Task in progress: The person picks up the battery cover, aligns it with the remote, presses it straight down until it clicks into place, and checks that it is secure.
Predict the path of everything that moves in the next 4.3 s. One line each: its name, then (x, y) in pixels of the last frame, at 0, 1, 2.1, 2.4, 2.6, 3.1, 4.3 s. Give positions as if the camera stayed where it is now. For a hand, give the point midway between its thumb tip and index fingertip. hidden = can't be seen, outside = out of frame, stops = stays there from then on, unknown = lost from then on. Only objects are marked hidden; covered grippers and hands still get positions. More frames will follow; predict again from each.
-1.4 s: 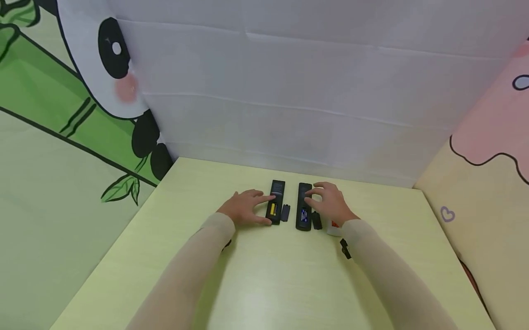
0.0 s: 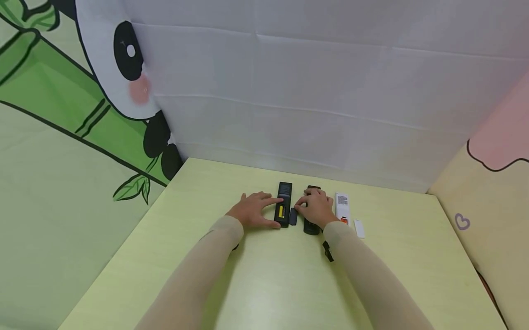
black battery cover: (293, 216) (293, 211) (287, 209) (287, 209) (288, 208) (284, 212) (284, 213)
right hand: (288, 207) (288, 202) (282, 200) (282, 199) (282, 199) (278, 201) (276, 203)

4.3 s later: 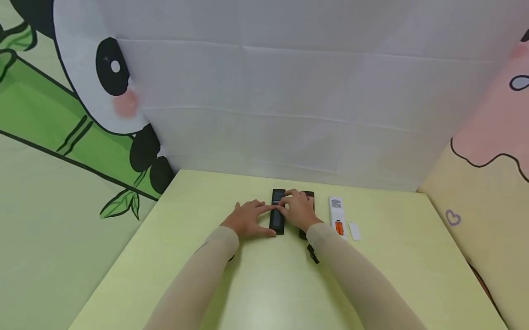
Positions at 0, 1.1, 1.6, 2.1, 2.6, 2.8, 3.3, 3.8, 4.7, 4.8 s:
right hand: (269, 208) (270, 207) (270, 206) (271, 206) (271, 208) (270, 208) (271, 208) (271, 207) (281, 202) (285, 202)

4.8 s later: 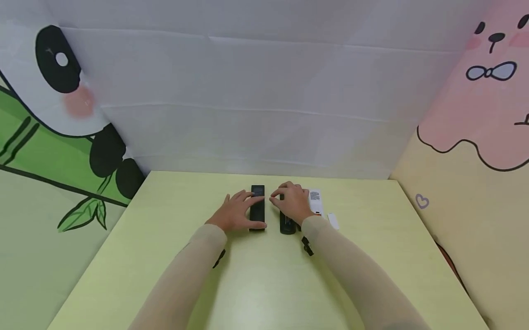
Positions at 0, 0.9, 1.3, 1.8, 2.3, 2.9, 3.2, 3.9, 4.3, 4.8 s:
black battery cover: hidden (300, 223) (300, 223) (300, 223) (300, 223) (302, 222) (301, 218) (296, 216) (293, 216) (290, 217)
left hand: (258, 210) (273, 213) (278, 216) (279, 218) stops
right hand: (264, 198) (277, 199) (284, 202) (289, 210) (290, 212) (292, 211) (292, 207) (288, 206) (285, 206) (282, 206)

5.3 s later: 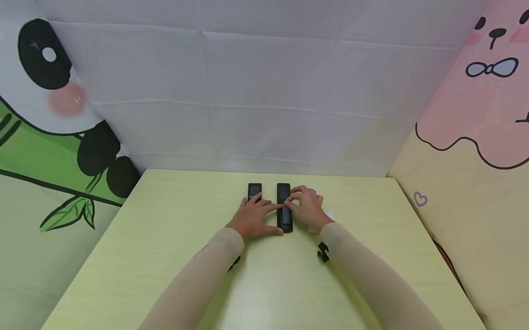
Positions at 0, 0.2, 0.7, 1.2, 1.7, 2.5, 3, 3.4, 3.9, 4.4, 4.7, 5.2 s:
right hand: (277, 203) (277, 203) (274, 206) (275, 207) (275, 207) (275, 209) (275, 209) (275, 210) (275, 210) (283, 204) (292, 203) (307, 203)

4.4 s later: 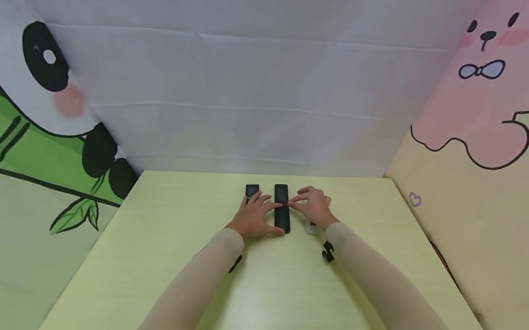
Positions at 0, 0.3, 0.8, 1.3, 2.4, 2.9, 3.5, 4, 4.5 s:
white battery cover: (327, 217) (327, 217) (327, 217) (327, 217) (329, 219) (327, 217) (322, 215) (317, 214) (315, 215)
left hand: (276, 218) (282, 217) (288, 217) (294, 217) (302, 219) stops
right hand: (282, 203) (291, 202) (305, 201) (318, 207) (319, 210) (317, 207) (313, 205) (309, 204) (306, 205)

